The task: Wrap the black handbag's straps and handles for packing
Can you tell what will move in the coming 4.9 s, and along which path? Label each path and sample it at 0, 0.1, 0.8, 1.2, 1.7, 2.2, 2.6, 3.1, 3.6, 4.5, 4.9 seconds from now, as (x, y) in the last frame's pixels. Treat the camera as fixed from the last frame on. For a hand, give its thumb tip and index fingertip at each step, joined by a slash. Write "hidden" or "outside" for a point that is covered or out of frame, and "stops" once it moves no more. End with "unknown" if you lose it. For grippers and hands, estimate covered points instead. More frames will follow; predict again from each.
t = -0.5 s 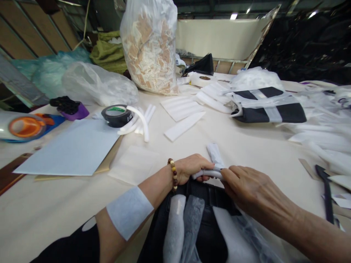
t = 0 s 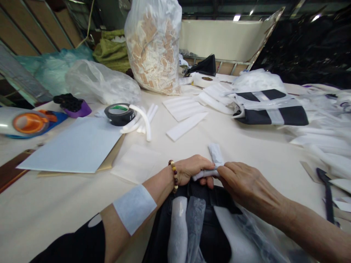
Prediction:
black handbag with wrapped straps: (207, 228) (207, 228) (207, 225) (204, 219) (200, 209) (204, 212) (205, 211) (206, 211) (204, 208) (208, 212) (207, 214)
curved white foam tube: (207, 173) (206, 174) (203, 174) (200, 173) (198, 172) (211, 173) (216, 171) (216, 171) (212, 167) (213, 169) (214, 171)
left hand: (219, 169)/(216, 179) (219, 170)/(217, 180) (214, 171)/(214, 176) (215, 168)/(213, 177) (217, 162)/(212, 174) (216, 165)/(215, 172) (223, 173)/(222, 172) (219, 176)/(215, 177) (223, 166)/(215, 172) (216, 169)/(207, 176) (217, 172)/(220, 174)
right hand: (224, 174)/(222, 183) (222, 175)/(220, 185) (217, 177)/(212, 176) (215, 175)/(213, 178) (210, 175)/(210, 181) (228, 189)/(235, 191) (226, 178)/(239, 191) (222, 173)/(235, 181) (220, 172)/(228, 173) (221, 185)/(232, 188) (218, 173)/(230, 186)

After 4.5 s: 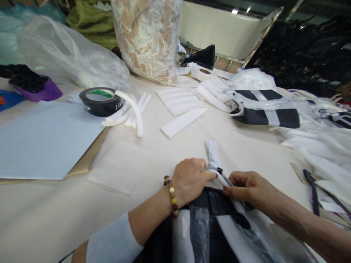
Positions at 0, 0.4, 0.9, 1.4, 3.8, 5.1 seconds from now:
black handbag with wrapped straps: (211, 226) (210, 229) outside outside outside hidden
white foam sheet: (252, 239) (252, 239) (252, 239) (252, 239) (232, 241) outside
left hand: (217, 173)/(206, 179) (218, 176)/(220, 177) (192, 184)/(187, 180) outside unknown
right hand: (222, 191)/(233, 193) (218, 177)/(230, 190) (322, 236)/(305, 229) unknown

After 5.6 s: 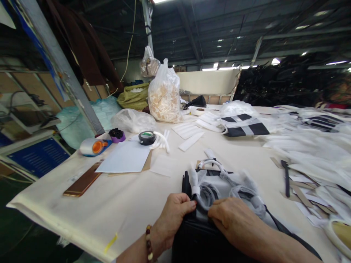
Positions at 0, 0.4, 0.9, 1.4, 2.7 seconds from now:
black handbag with wrapped straps: (225, 221) (225, 223) (225, 218) (221, 212) (223, 212)
white foam sheet: (230, 199) (228, 197) (226, 195) (224, 198) (224, 208)
left hand: (198, 204)/(190, 210) (195, 207)/(191, 213) (193, 225)/(200, 228) (197, 215)/(201, 216) (176, 200)/(179, 197)
right hand: (215, 217)/(215, 230) (210, 215)/(209, 224) (207, 216)/(205, 220) (201, 214)/(200, 216) (284, 199)/(277, 203)

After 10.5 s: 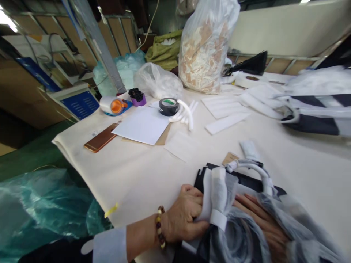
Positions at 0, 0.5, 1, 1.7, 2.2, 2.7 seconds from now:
black handbag with wrapped straps: (247, 226) (253, 256) (242, 262) outside outside outside
white foam sheet: (247, 223) (252, 239) (244, 238) (249, 241) (257, 237) (257, 237)
left hand: (210, 224)/(197, 224) (209, 214)/(197, 218) (200, 201)/(199, 178) (196, 198)/(200, 183) outside outside
right hand: (239, 238)/(228, 209) (239, 241)/(222, 211) (237, 238)/(218, 209) outside unknown

